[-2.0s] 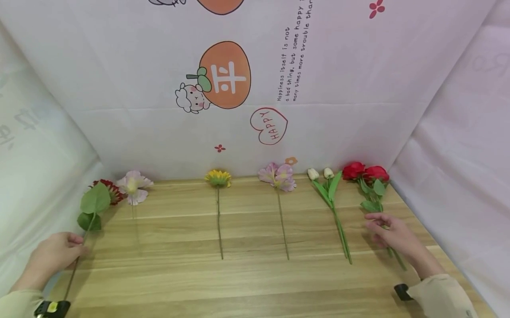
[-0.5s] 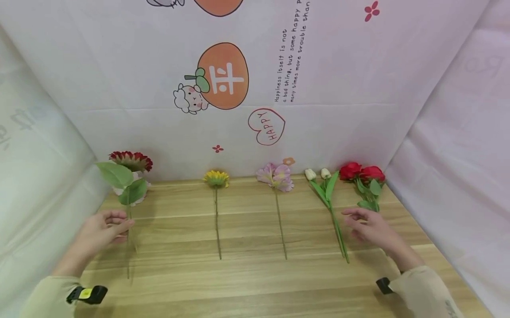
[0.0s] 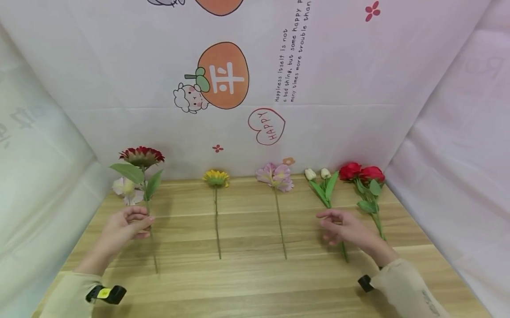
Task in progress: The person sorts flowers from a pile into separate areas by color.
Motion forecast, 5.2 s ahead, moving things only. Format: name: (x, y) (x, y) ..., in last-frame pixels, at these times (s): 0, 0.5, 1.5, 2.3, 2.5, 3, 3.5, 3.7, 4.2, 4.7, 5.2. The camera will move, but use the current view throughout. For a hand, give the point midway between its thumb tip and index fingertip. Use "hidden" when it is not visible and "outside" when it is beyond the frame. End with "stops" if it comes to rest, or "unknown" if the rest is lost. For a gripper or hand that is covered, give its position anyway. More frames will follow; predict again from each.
dark red daisy with green leaves: (145, 187) (171, 186) (192, 185) (196, 190) (197, 192) (200, 197) (204, 200) stops
left hand: (157, 215) (183, 212) (208, 206) (206, 206) (208, 208) (206, 209) (209, 213) (210, 214) (210, 214) (207, 213) (175, 216)
right hand: (325, 219) (278, 227) (215, 240) (217, 238) (218, 238) (217, 239) (219, 239) (219, 238) (221, 237) (227, 234) (252, 233)

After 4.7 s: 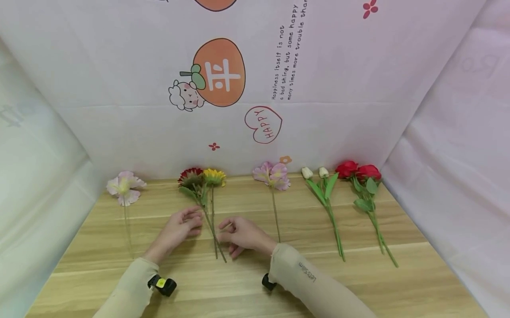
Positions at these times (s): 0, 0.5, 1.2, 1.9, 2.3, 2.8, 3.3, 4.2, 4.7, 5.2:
pale pink flower with thin stem: (124, 203) (124, 203) (124, 202) (126, 202) (124, 200) (124, 199) (127, 197) (162, 190) (179, 188) (201, 183)
left hand: (204, 212) (171, 215) (130, 213) (135, 218) (134, 219) (134, 219) (134, 217) (169, 211) (183, 212) (206, 208)
right hand: (223, 234) (249, 232) (277, 239) (290, 239) (292, 241) (286, 240) (285, 240) (280, 241) (272, 242) (257, 241)

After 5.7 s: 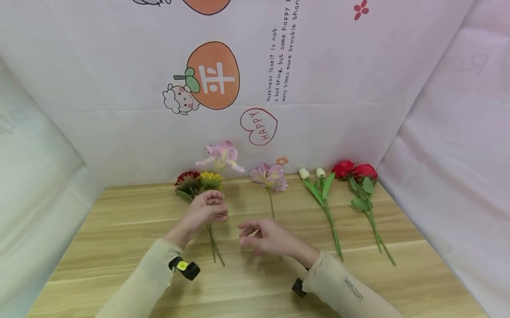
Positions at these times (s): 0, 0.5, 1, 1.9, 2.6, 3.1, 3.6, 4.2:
pale pink flower with thin stem: (221, 176) (230, 174) (237, 177) (248, 191) (260, 191) (259, 196) (247, 201) (261, 197)
left hand: (231, 203) (245, 197) (249, 194) (256, 205) (254, 221) (234, 235) (225, 240) (226, 239)
right hand: (244, 234) (253, 223) (260, 223) (277, 231) (285, 228) (281, 229) (272, 229) (272, 224)

